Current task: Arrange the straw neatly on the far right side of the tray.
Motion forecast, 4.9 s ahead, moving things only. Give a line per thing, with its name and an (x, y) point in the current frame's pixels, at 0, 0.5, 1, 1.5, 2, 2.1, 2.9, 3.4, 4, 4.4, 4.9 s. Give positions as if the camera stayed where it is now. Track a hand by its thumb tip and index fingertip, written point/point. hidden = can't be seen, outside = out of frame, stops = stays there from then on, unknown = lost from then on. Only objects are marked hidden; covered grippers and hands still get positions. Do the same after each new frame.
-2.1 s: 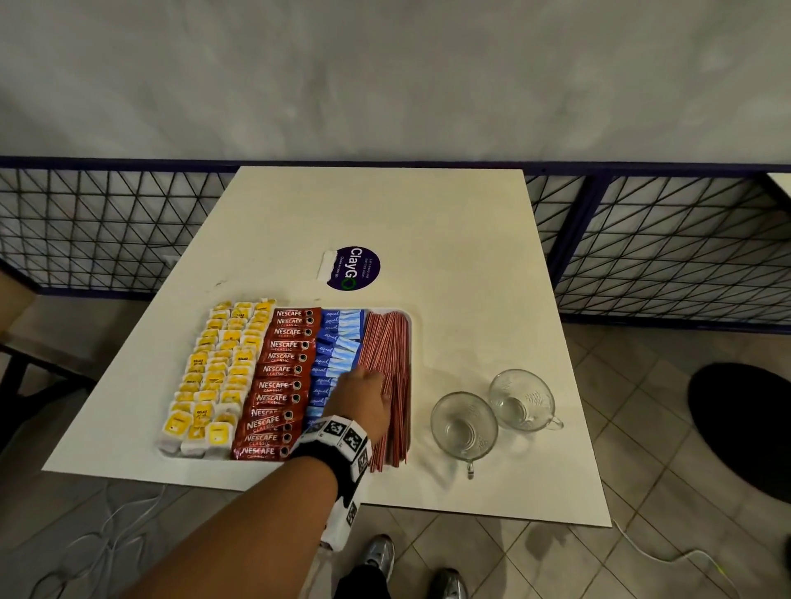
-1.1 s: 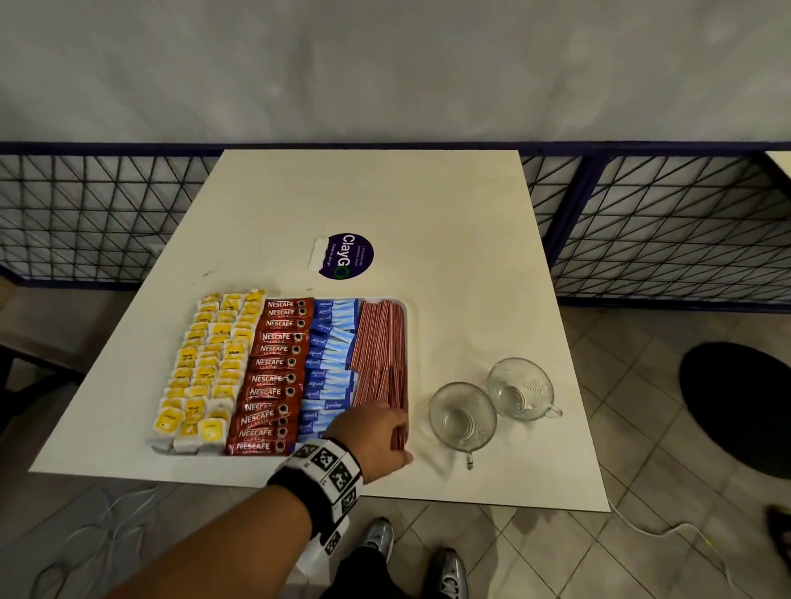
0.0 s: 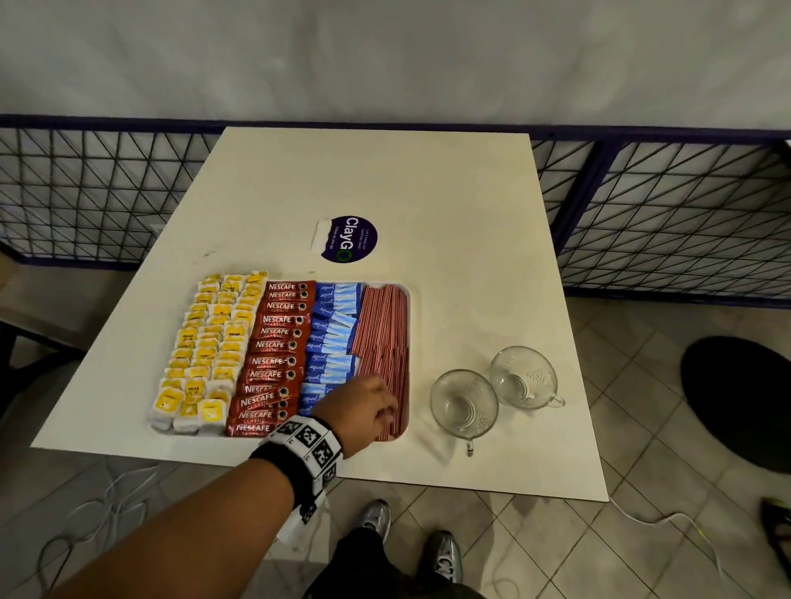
bunch of red striped straws: hidden hidden (381, 395) (381, 395) (382, 387) (382, 386) (379, 396) (373, 393) (378, 356) (391, 299) (401, 285)
tray of sachets and tea bags: (288, 356) (288, 356) (288, 356) (288, 356) (288, 356) (288, 356) (288, 356) (291, 358) (299, 320) (319, 271) (331, 259)

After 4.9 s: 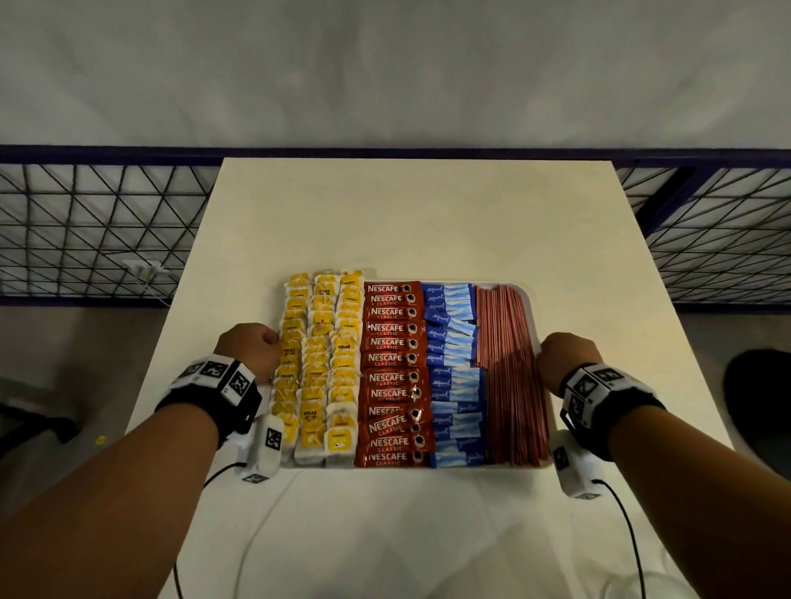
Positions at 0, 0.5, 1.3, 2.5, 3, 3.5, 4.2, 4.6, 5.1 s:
tray of sachets and tea bags: (409, 371) (405, 359) (404, 352) stops
clear glass cup: (633, 589) (633, 589) (633, 589) outside (590, 479) (573, 336) (563, 311) stops
clear glass cup: hidden hidden hidden outside (748, 540) (685, 424) (598, 376) (576, 376) (579, 378)
left hand: (276, 347)/(277, 357) (278, 337)/(282, 349) (261, 320)/(268, 318) outside/(703, 557) (654, 547)/(611, 445) (631, 346)/(585, 303) (547, 286)/(551, 275) (548, 283)/(555, 268) (540, 286)/(552, 271)
right hand: (544, 352)/(548, 366) (539, 341)/(543, 350) (534, 331)/(542, 323) outside/(749, 518) (725, 585)/(736, 470) (670, 464)/(679, 372) (635, 394)/(619, 377) (612, 392)/(596, 380) (614, 393)/(596, 374)

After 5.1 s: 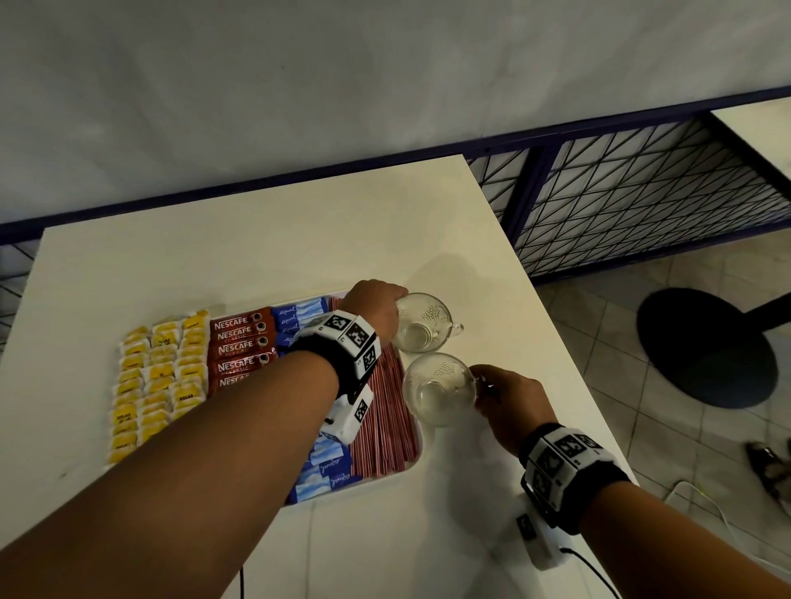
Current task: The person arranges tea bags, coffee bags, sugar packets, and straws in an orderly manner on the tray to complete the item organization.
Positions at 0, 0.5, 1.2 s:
left hand: (389, 301)/(404, 282) (334, 307)/(343, 294) (100, 539)/(83, 520)
right hand: (480, 393)/(462, 378) (493, 404)/(491, 372) (430, 454)/(430, 458)

